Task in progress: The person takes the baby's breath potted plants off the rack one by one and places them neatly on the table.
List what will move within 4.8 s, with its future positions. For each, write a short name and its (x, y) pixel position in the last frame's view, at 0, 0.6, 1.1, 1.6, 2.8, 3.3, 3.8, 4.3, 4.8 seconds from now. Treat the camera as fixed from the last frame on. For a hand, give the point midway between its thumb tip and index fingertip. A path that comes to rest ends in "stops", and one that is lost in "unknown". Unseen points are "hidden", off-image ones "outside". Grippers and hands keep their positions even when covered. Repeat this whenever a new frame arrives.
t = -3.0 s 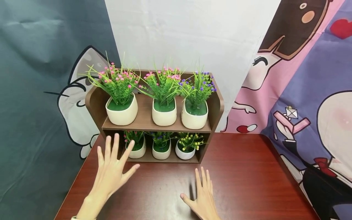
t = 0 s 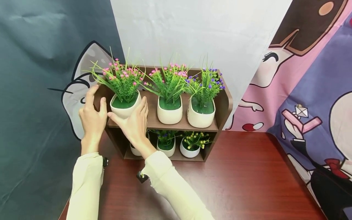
pink flower plant in cream pot: (124, 94) (125, 100) (126, 117) (138, 162) (206, 176) (223, 169) (223, 155) (220, 147) (220, 146)
right hand: (126, 104) (126, 108) (126, 127) (142, 168) (208, 184) (224, 178) (223, 162) (218, 152) (221, 149)

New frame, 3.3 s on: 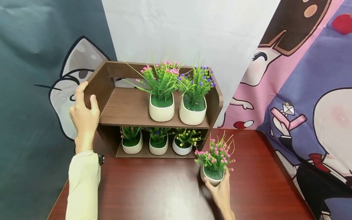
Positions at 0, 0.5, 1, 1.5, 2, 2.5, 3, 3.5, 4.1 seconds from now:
pink flower plant in cream pot: (214, 165) (214, 152) (211, 144) stops
right hand: (215, 174) (215, 159) (210, 149) (213, 146) (235, 143) (209, 144) (166, 121) (162, 109) (165, 105)

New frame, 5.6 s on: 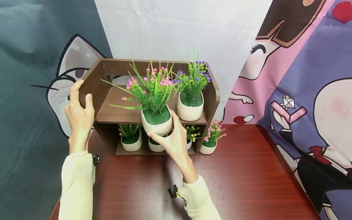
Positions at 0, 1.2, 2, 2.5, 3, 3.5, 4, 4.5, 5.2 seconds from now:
pink flower plant in cream pot: (156, 106) (184, 165) (228, 170) (238, 150) (227, 138) stops
right hand: (157, 122) (184, 177) (226, 183) (237, 161) (227, 148) (227, 148) (236, 144) (232, 149) (195, 115)

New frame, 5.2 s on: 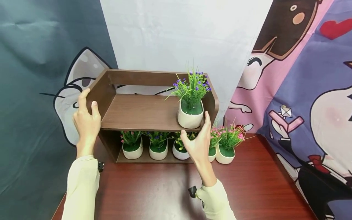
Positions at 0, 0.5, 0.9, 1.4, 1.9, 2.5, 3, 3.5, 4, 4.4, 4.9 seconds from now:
purple flower plant in cream pot: (191, 102) (191, 101) (191, 101) (190, 103) (189, 112) (192, 138) (194, 149) (195, 160) (205, 167) (207, 170) (215, 172)
right hand: (195, 121) (192, 110) (192, 111) (192, 113) (191, 124) (191, 149) (195, 160) (196, 172) (206, 178) (208, 182) (216, 184)

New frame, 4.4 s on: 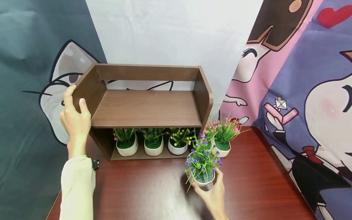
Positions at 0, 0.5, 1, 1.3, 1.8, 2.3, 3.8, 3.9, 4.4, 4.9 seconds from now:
purple flower plant in cream pot: (202, 166) (210, 168) (228, 165) (237, 161) (247, 156) (251, 152) (242, 143) stops
right hand: (204, 178) (211, 179) (228, 176) (238, 172) (248, 167) (253, 162) (245, 150) (246, 151) (237, 164) (205, 172)

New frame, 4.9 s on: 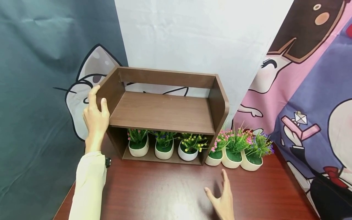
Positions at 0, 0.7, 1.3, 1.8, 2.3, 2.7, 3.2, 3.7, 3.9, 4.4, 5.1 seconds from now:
pink flower plant in cream pot: (138, 143) (138, 143) (138, 143) (138, 142) (138, 142) (138, 143) (136, 147) (136, 152) (135, 156) (134, 164) (166, 171)
right hand: (214, 180) (156, 170) (138, 153) (138, 145) (139, 147) (139, 148) (138, 154) (137, 159) (136, 165) (138, 174) (166, 181)

